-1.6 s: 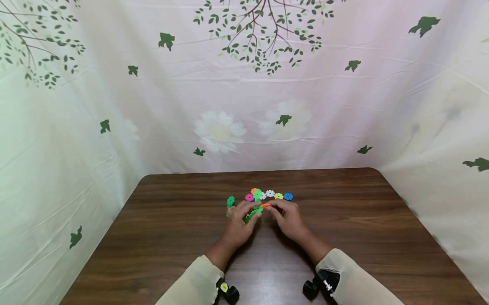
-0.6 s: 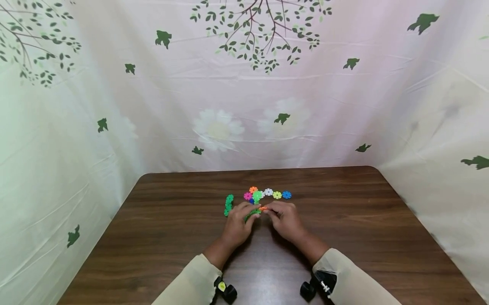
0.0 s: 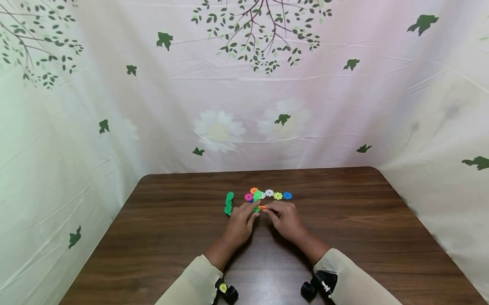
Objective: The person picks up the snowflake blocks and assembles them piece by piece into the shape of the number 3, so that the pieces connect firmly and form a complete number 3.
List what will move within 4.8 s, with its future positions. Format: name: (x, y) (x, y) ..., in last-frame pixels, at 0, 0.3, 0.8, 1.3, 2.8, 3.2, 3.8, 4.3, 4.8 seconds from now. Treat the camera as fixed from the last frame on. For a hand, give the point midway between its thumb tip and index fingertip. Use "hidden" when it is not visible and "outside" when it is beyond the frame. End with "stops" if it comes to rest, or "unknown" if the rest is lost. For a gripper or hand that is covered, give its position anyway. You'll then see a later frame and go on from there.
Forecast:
green snowflake block chain: (232, 209) (232, 210) (231, 209) (226, 199) (219, 199) (218, 199) stops
orange snowflake block: (263, 208) (263, 208) (263, 207) (252, 205) (246, 207) stops
yellow snowflake block: hidden hidden hidden (251, 217) (256, 212) (255, 206) stops
left hand: (263, 209) (264, 211) (264, 209) (255, 204) (249, 204) stops
right hand: (266, 212) (266, 212) (265, 211) (262, 215) (256, 213) (255, 208) stops

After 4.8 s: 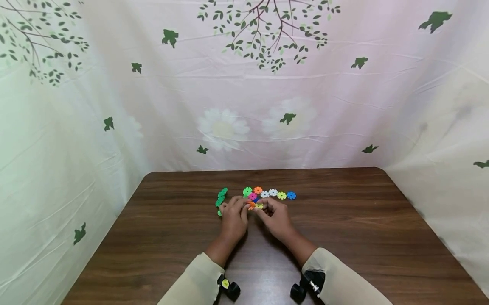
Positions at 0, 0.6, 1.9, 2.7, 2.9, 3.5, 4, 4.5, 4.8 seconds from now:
right hand: (259, 208) (262, 207) (260, 209) (263, 208) (273, 203) (285, 195) stops

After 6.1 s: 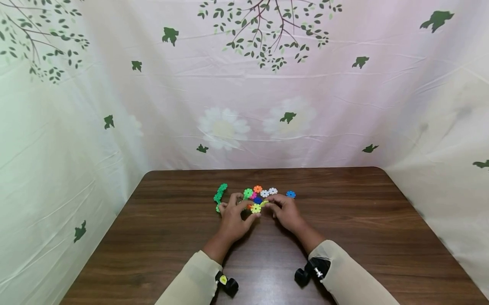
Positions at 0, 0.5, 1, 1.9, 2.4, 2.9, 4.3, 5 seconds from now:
yellow snowflake block: (256, 208) (256, 209) (257, 208) (256, 210) (255, 208) (253, 209) (245, 210) (245, 210)
yellow snowflake block: (264, 203) (264, 204) (264, 203) (262, 205) (261, 205) (258, 205) (252, 208) (251, 207)
right hand: (269, 205) (269, 206) (269, 205) (265, 208) (265, 207) (264, 207) (255, 205) (255, 207)

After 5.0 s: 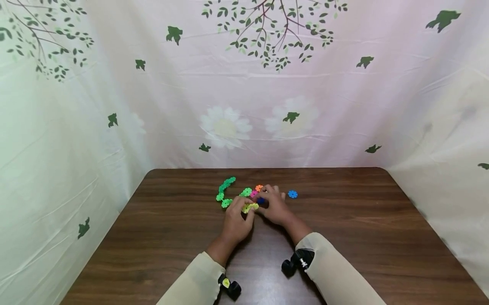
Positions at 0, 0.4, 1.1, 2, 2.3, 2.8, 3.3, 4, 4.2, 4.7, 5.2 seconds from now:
right hand: (257, 207) (263, 205) (268, 205) (266, 208) (264, 208) (266, 207) (268, 209) (271, 192) (271, 188) (268, 185) (263, 185)

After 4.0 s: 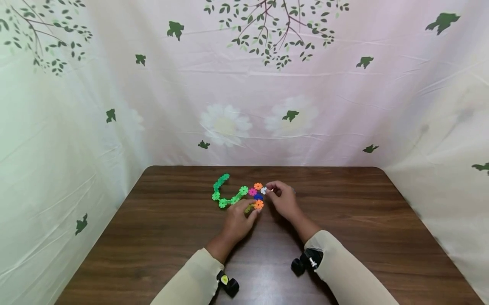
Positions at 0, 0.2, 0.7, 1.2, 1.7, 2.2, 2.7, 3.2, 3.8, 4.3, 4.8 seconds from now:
orange snowflake block: (258, 186) (258, 186) (258, 186) (257, 186) (257, 185) (259, 183) (262, 189) (265, 195) (264, 196) stops
right hand: (270, 190) (270, 186) (267, 183) (261, 183) (260, 185) (261, 181) (266, 189) (268, 195) (268, 196) (267, 198) (266, 200)

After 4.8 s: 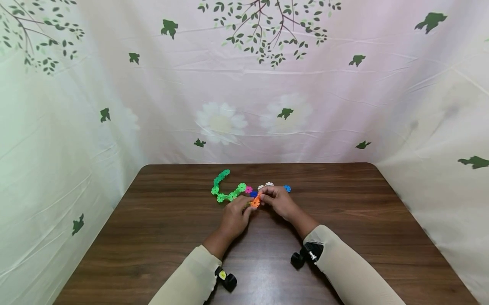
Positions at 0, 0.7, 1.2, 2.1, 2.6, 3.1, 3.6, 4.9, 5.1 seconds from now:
right hand: (262, 198) (263, 193) (262, 189) (253, 188) (253, 189) (252, 191) (253, 190) (256, 184) (257, 184)

